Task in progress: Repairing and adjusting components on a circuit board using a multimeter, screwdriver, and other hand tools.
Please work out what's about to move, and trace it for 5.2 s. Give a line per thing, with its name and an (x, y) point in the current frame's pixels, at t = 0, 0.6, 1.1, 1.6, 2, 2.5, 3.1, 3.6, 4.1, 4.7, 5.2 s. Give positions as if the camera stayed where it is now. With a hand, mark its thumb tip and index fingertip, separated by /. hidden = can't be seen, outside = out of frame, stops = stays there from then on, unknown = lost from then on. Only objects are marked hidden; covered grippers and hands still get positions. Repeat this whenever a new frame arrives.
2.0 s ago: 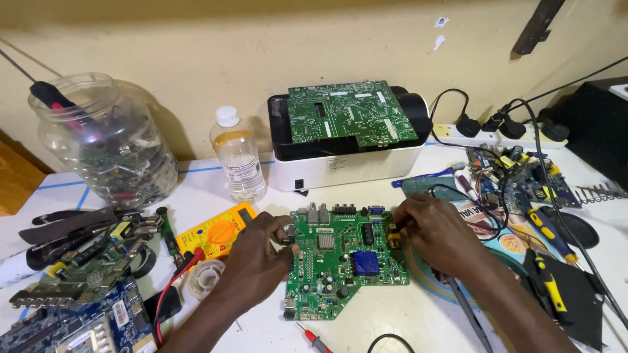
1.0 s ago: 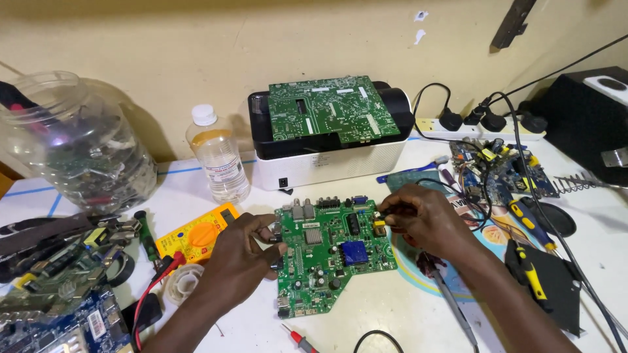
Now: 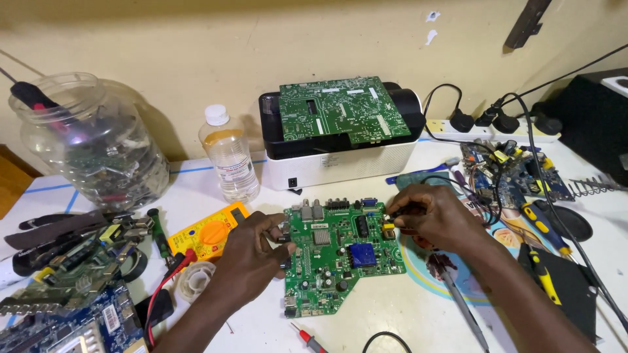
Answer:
left hand: (295, 246)/(288, 222) (296, 248)/(286, 216) (294, 245)/(289, 222) (295, 246)/(287, 219) (295, 245)/(287, 219) (295, 247)/(287, 218) (295, 244)/(287, 218) (294, 243)/(286, 218) (294, 242)/(284, 214) (342, 330)/(346, 324) (372, 298)/(378, 287)
right hand: (396, 221)/(387, 214) (396, 220)/(387, 212) (406, 217)/(398, 211) (410, 218)/(405, 208) (401, 220)/(400, 214) (402, 220)/(401, 212) (400, 217)/(401, 213) (404, 211)/(403, 209) (416, 206)/(413, 201) (431, 259)/(431, 257) (415, 242)/(416, 242)

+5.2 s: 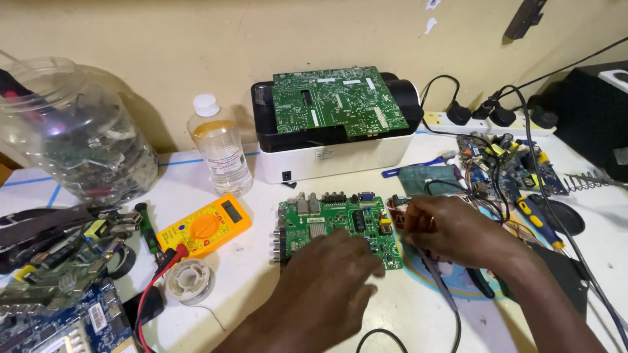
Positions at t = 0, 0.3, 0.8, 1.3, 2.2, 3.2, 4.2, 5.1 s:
green-handled pliers: (477, 277) (477, 277) (477, 277) (477, 277) (477, 277) (477, 277) (477, 277) (460, 252)
black power cable with small connector: (398, 201) (398, 201) (406, 202) (413, 199) (412, 200) (403, 205) (398, 212) (398, 212)
green circuit board with blue transformer: (334, 237) (334, 237) (343, 252) (340, 250) (340, 247) (338, 250) (332, 252) (328, 255)
left hand: (368, 296)/(374, 285) (360, 267)/(361, 241) (299, 235)/(296, 214) (295, 242)/(292, 219) (289, 232)/(289, 217) (287, 235)/(287, 211) (284, 229)/(282, 203) (283, 231)/(283, 207)
right hand: (411, 238)/(412, 238) (407, 241)/(415, 240) (405, 208)/(406, 204) (401, 207)/(419, 202) (423, 201)/(405, 200) (406, 209)/(407, 213) (430, 194)/(419, 188) (458, 265)/(479, 267)

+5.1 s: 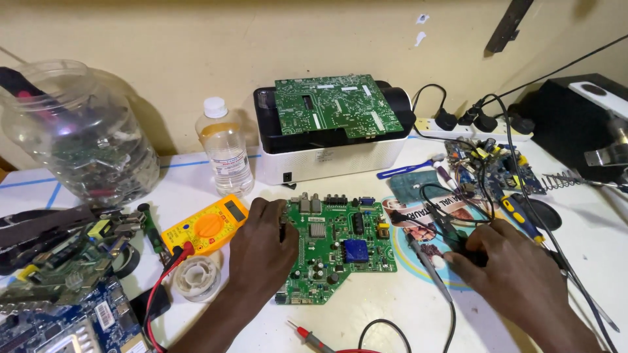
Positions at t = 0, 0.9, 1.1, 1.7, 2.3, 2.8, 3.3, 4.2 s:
green-handled pliers: (455, 238) (462, 245) (447, 236) (417, 224) (413, 222) (405, 225) (405, 227) (416, 234)
left hand: (286, 226)/(285, 204) (289, 226)/(286, 206) (286, 227)/(284, 212) (286, 228)/(282, 218) (286, 229)/(283, 201) stops
right hand: (451, 256)/(470, 257) (464, 256)/(475, 281) (448, 247)/(456, 269) (426, 236)/(451, 253) (417, 237)/(435, 249) (421, 236)/(429, 232) (424, 243)/(424, 235) (422, 245)/(424, 253)

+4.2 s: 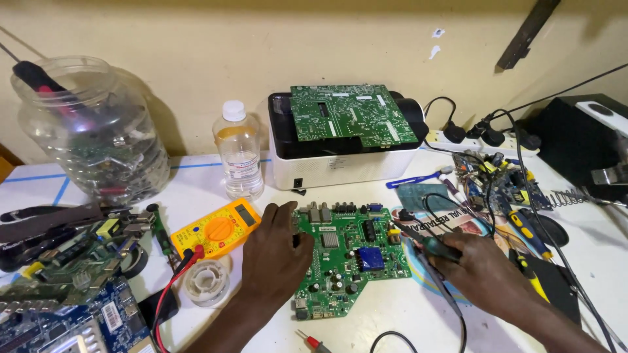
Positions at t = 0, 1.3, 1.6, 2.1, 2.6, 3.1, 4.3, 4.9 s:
green-handled pliers: (428, 245) (431, 292) (429, 295) (431, 326) stops
right hand: (432, 256)/(434, 264) (405, 222)/(414, 225) (420, 279)/(423, 278) (414, 225)/(413, 221) (406, 220)/(400, 218) stops

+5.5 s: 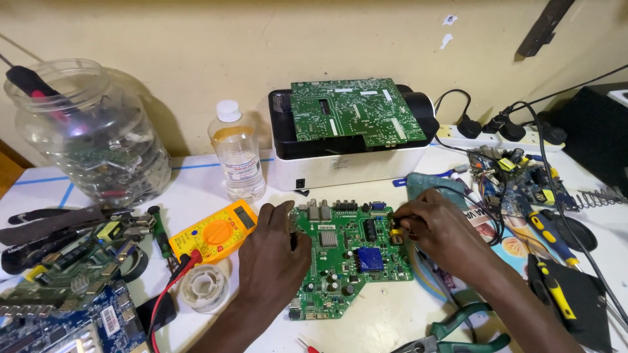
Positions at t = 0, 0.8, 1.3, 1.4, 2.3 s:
left hand: (297, 235)/(291, 203) (287, 235)/(292, 202) stops

